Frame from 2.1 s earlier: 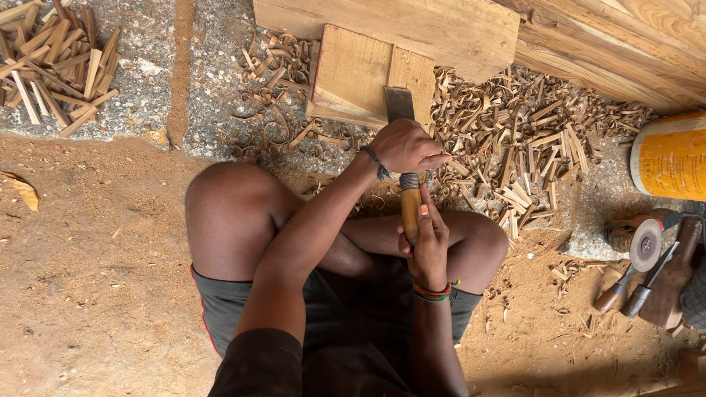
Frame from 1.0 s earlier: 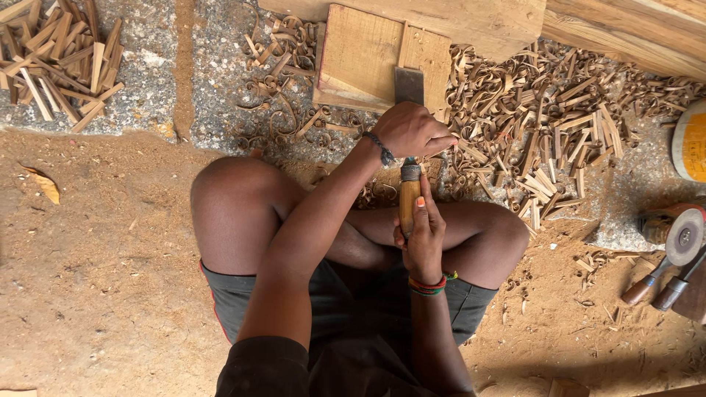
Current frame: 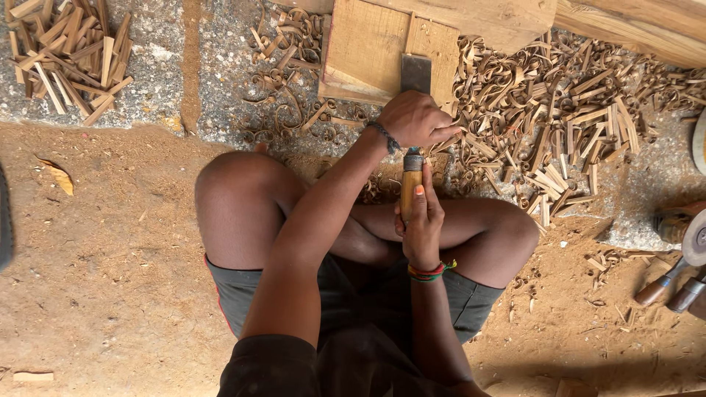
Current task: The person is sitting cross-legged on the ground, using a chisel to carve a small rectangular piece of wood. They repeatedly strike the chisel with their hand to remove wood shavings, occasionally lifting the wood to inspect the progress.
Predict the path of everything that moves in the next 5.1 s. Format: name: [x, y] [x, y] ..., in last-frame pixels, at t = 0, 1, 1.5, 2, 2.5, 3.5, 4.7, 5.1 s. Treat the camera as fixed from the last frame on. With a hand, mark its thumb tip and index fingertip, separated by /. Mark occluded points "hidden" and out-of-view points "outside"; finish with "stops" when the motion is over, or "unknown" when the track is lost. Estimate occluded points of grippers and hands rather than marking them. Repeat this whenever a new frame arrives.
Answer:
wide chisel with wooden handle: [414, 143] [414, 117] [446, 150] [438, 151] [427, 152] [412, 144] [453, 121] [443, 153]
left hand: [458, 132]/[433, 135] [460, 113]/[441, 104] [405, 77]/[401, 35] [400, 65]/[389, 43] [443, 96]/[443, 48] [453, 124]/[423, 126] [438, 101]/[437, 90] [399, 72]/[387, 39]
right hand: [422, 185]/[423, 162] [425, 160]/[426, 137] [437, 198]/[452, 174] [431, 199]/[446, 175] [428, 200]/[438, 175] [416, 192]/[423, 167] [449, 171]/[458, 147] [440, 202]/[450, 177]

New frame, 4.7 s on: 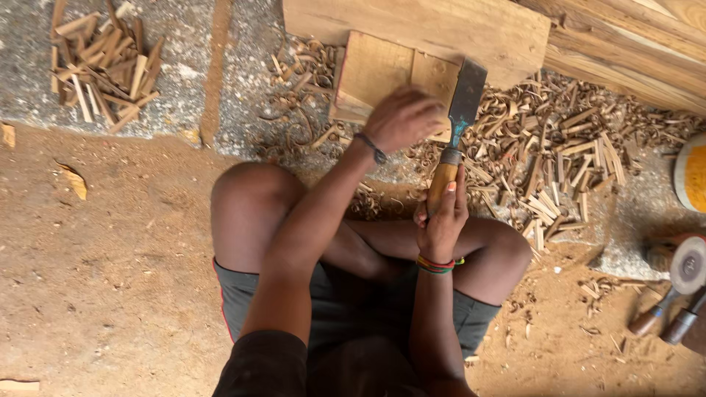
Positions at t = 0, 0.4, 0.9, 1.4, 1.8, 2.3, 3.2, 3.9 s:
wide chisel with wooden handle: [455, 140] [448, 170] [437, 162] [422, 160] [419, 158] [417, 146] [434, 140] [423, 186]
thin pale wooden strip: [417, 68] [417, 68] [408, 63] [407, 62] [407, 62] [407, 62] [407, 62] [403, 79]
left hand: [439, 124]/[438, 114] [402, 99]/[392, 70] [402, 86]/[390, 66] [457, 146]/[465, 110] [454, 140]/[428, 142] [452, 133]/[425, 134] [447, 126]/[454, 111] [396, 84]/[387, 75]
right hand: [453, 185]/[460, 164] [445, 214]/[453, 192] [441, 208]/[445, 185] [432, 204]/[435, 183] [426, 202]/[429, 179] [422, 189]/[424, 168] [439, 184]/[445, 162] [407, 228]/[426, 207]

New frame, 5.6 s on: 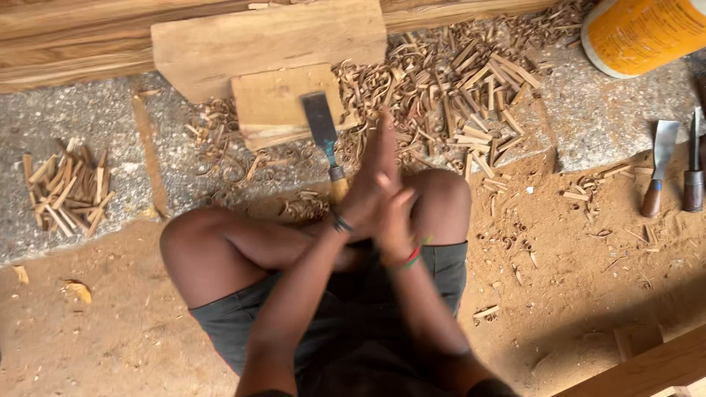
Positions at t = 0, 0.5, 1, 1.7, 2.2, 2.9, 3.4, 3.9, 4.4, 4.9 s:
wide chisel with wooden handle: [330, 153] [330, 153] [324, 153] [331, 156] [336, 150] [337, 144] [332, 138] [337, 142] [341, 141] [344, 134]
thin reddish-brown wooden strip: hidden hidden hidden hidden hidden [297, 63] [306, 64] [312, 65] stops
left hand: [395, 173]/[388, 116] [325, 206]/[349, 196] [321, 162]/[331, 160] [477, 101]/[478, 102] [482, 86]/[478, 76] [308, 77]/[301, 81] [310, 60]/[302, 64] [319, 86]/[310, 73] [324, 90]/[314, 70] [380, 135]/[375, 119]
right hand: [406, 183]/[392, 138] [352, 144]/[366, 122] [317, 188]/[328, 170] [321, 202]/[322, 198] [328, 181]/[328, 175] [344, 168]/[345, 168] [357, 170]/[353, 158] [348, 179]/[363, 157] [346, 184]/[359, 165] [358, 171]/[366, 154]

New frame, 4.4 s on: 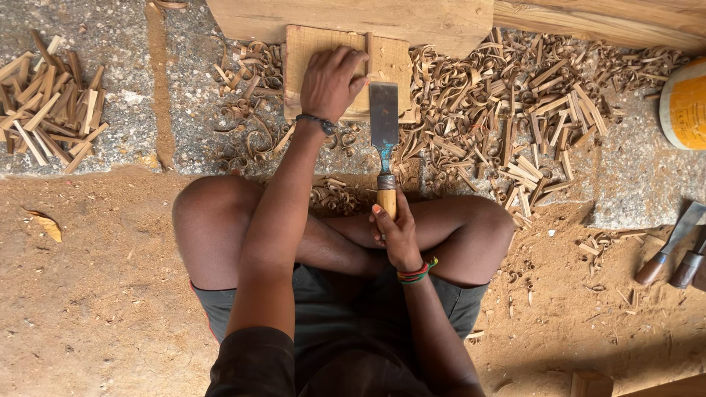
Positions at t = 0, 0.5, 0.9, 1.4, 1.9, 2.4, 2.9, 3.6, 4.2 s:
wide chisel with wooden handle: [385, 160] [392, 154] [384, 155] [382, 153] [381, 150] [377, 150] [384, 149] [385, 149] [385, 138]
left hand: [366, 79]/[360, 52] [429, 162]/[425, 139] [424, 155]/[399, 151] [422, 152]/[400, 148] [423, 139]/[400, 139] [422, 141]/[397, 139] [423, 128]/[404, 133] [427, 128]/[405, 132] [429, 121]/[406, 124]
right hand: [376, 207]/[390, 182] [396, 198]/[403, 174] [393, 197]/[396, 173] [392, 195]/[396, 172] [396, 189]/[394, 170] [390, 189]/[388, 170] [405, 184]/[401, 168] [399, 184]/[399, 167] [397, 174]/[395, 157]

